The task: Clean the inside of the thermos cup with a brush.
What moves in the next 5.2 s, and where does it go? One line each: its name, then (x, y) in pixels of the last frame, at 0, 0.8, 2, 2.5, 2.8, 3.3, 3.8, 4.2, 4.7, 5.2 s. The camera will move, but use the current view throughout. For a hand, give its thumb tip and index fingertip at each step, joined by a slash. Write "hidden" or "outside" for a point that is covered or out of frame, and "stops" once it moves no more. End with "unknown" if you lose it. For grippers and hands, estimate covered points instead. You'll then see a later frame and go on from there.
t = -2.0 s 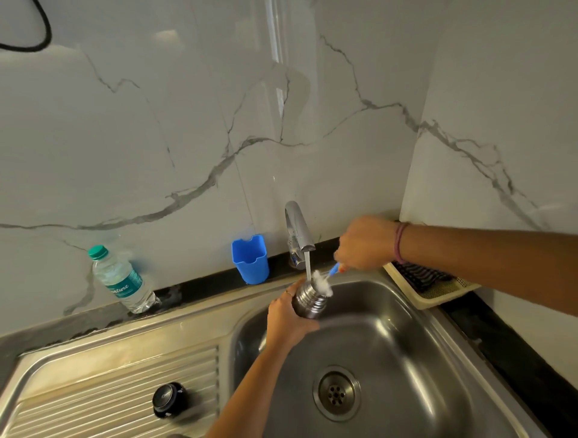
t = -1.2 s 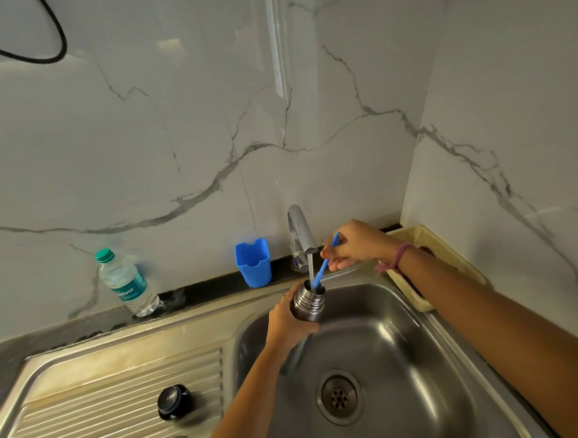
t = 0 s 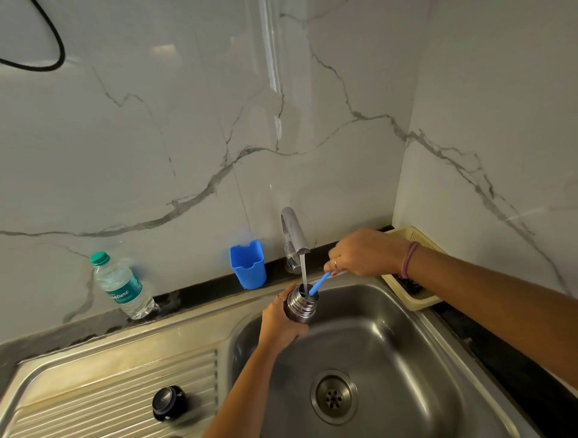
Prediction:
stainless steel thermos: (296, 312) (299, 315) (300, 310) (299, 311) (295, 312) (301, 317) (335, 352) (349, 372) (307, 368) (294, 360)
blue and white bottle brush: (317, 285) (323, 291) (320, 280) (320, 278) (314, 278) (319, 283) (356, 310) (363, 299) (349, 316) (349, 361)
left hand: (311, 330)/(294, 286) (314, 335)/(299, 288) (316, 330)/(298, 286) (316, 330)/(298, 287) (313, 329)/(297, 290) (320, 334)/(301, 296) (351, 368)/(337, 313) (311, 377)/(320, 386) (286, 350)/(296, 364) (276, 346)/(263, 377)
right hand: (331, 269)/(320, 265) (331, 273)/(347, 281) (312, 264)/(285, 249) (318, 263)/(286, 255) (321, 269)/(303, 241) (316, 319)/(310, 290) (329, 345)/(336, 316) (335, 341)/(345, 318) (310, 361)/(324, 327) (374, 363)/(350, 328)

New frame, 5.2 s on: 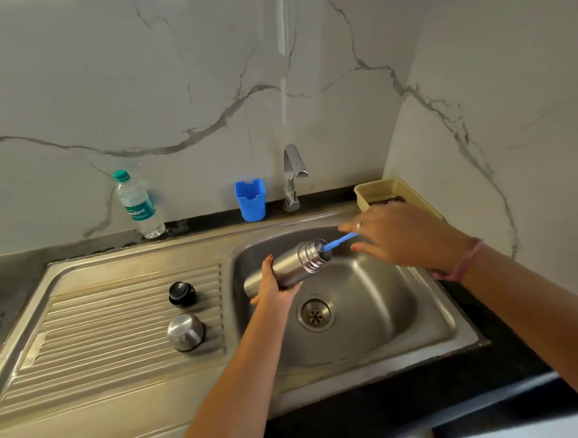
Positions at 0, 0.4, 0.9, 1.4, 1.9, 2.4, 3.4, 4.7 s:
blue and white bottle brush: (332, 245) (340, 270) (332, 282) (322, 289) (328, 279) (335, 289) (341, 284) (348, 275)
left hand: (274, 253)/(260, 284) (280, 254)/(256, 280) (278, 248)/(273, 264) (274, 250)/(274, 262) (280, 252)/(278, 264) (280, 248)/(273, 262) (285, 252)/(281, 266) (288, 252)/(285, 267)
right hand: (351, 244)/(336, 224) (354, 269)/(351, 263) (364, 283)/(347, 272) (333, 290)/(331, 307) (350, 282)/(340, 265) (359, 299)/(356, 308) (351, 285)/(355, 298) (366, 273)/(371, 283)

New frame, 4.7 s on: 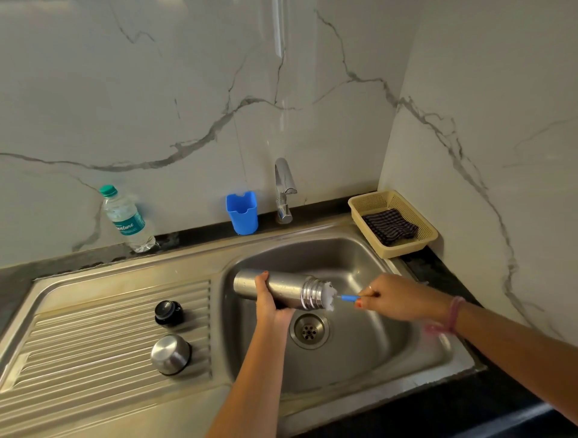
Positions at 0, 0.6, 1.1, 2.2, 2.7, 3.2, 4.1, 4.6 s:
stainless steel thermos: (280, 289) (283, 290) (277, 284) (282, 286) (271, 271) (259, 277) (259, 263) (251, 256)
blue and white bottle brush: (337, 297) (339, 292) (343, 303) (340, 300) (345, 291) (352, 300) (363, 296) (362, 288)
left hand: (276, 270)/(275, 284) (278, 269)/(272, 284) (272, 263)/(264, 277) (278, 265)/(268, 280) (264, 251)/(255, 268) (253, 258)/(246, 277) (253, 244)/(243, 261) (247, 239)/(235, 255)
right hand: (355, 296)/(360, 306) (387, 306)/(359, 286) (370, 311)/(365, 319) (354, 302)/(353, 311) (371, 300)/(365, 303) (386, 310)/(381, 311) (403, 312)/(397, 309) (402, 304)/(392, 304)

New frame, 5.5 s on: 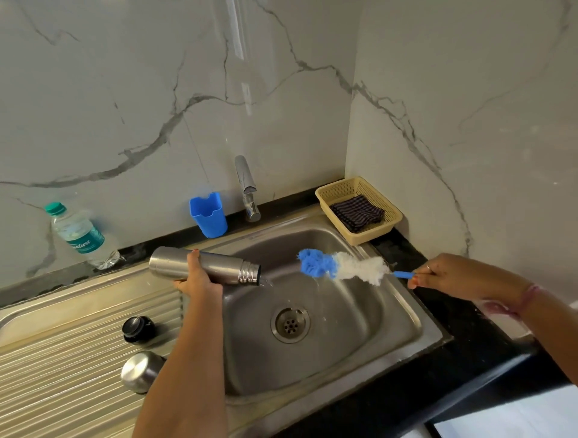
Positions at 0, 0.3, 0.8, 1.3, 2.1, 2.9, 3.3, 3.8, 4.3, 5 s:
stainless steel thermos: (206, 267) (208, 265) (219, 250) (233, 257) (260, 252) (271, 237) (270, 237) (269, 233) (267, 234) (256, 267)
blue and white bottle brush: (366, 270) (357, 276) (344, 276) (341, 276) (330, 275) (331, 268) (328, 267) (331, 267) (330, 268) (332, 261)
left hand: (198, 250)/(182, 274) (208, 248)/(178, 269) (234, 239)/(190, 232) (256, 261)/(221, 238) (277, 259)/(252, 228) (288, 240)/(263, 206) (286, 239)/(260, 207) (285, 234)/(259, 207) (282, 235)/(258, 210) (272, 274)/(253, 243)
right hand: (409, 278)/(407, 286) (392, 283)/(406, 297) (377, 281)/(387, 294) (374, 284)/(375, 288) (355, 289)/(356, 292) (349, 282)/(352, 282) (347, 281)/(348, 281) (349, 281)/(352, 280) (348, 282)/(351, 284) (354, 288)/(349, 290)

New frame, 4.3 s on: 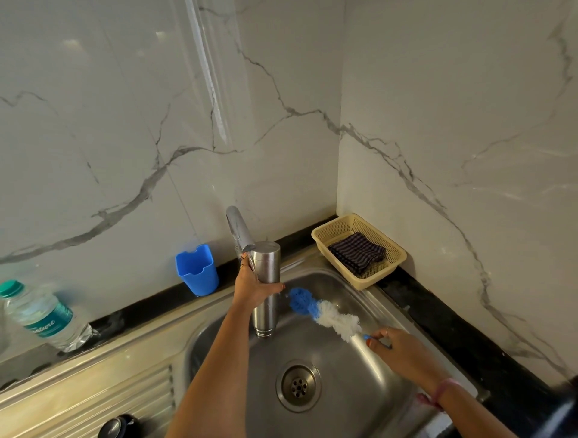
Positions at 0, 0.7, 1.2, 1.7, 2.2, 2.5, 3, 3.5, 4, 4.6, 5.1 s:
stainless steel thermos: (266, 288) (257, 327) (259, 349) (256, 352) (253, 347) (254, 348) (257, 353) (266, 351) (270, 344) (260, 321) (259, 323)
blue and white bottle brush: (342, 322) (343, 314) (308, 328) (308, 325) (319, 322) (314, 319) (318, 311) (300, 314) (309, 327) (298, 343) (293, 340)
left hand: (283, 288)/(253, 260) (276, 335)/(251, 299) (277, 351)/(250, 314) (275, 350)/(248, 315) (273, 347)/(247, 311) (273, 346)/(247, 312) (276, 349)/(249, 313) (284, 338)/(263, 314) (278, 323)/(259, 309) (260, 311)/(245, 301) (255, 312)/(240, 306)
right hand: (365, 339)/(368, 340) (373, 345)/(368, 348) (342, 352)/(326, 331) (345, 347)/(328, 325) (356, 345)/(340, 322) (354, 336)/(333, 320) (358, 322)/(339, 309) (342, 332)/(322, 314) (351, 361)/(338, 340) (328, 385)/(317, 368) (322, 383)/(309, 366)

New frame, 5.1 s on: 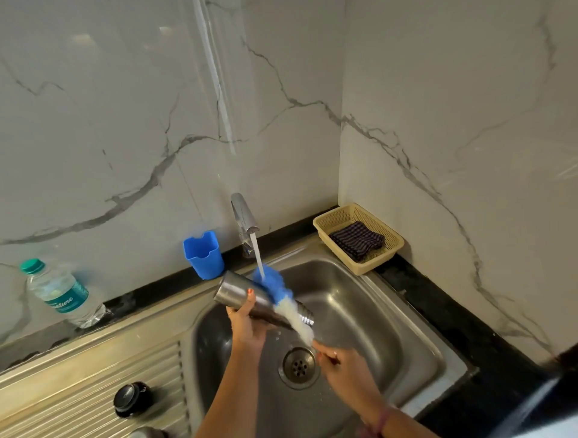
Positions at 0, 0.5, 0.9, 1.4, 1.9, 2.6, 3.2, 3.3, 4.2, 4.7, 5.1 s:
stainless steel thermos: (262, 303) (262, 303) (274, 307) (285, 305) (294, 297) (282, 299) (274, 301) (268, 297) (276, 300) (283, 310) (279, 309)
blue and white bottle brush: (294, 317) (289, 319) (289, 313) (288, 306) (288, 294) (325, 301) (321, 318) (322, 316) (305, 286) (298, 283) (294, 284)
left hand: (258, 291)/(244, 288) (260, 295)/(243, 292) (269, 302)/(256, 294) (244, 286)/(267, 287) (259, 276)/(276, 272) (246, 274)/(262, 281) (246, 270)/(267, 280) (240, 271)/(258, 281) (236, 276)/(258, 276) (256, 275)/(276, 280) (257, 275)/(273, 282)
right hand: (320, 356)/(308, 341) (310, 356)/(300, 340) (311, 344)/(301, 329) (311, 345)/(302, 323) (317, 323)/(306, 307) (355, 334)/(343, 315) (362, 351)/(349, 330) (361, 346)/(350, 328) (343, 319)/(330, 297) (335, 313)/(323, 294) (330, 315)/(318, 301)

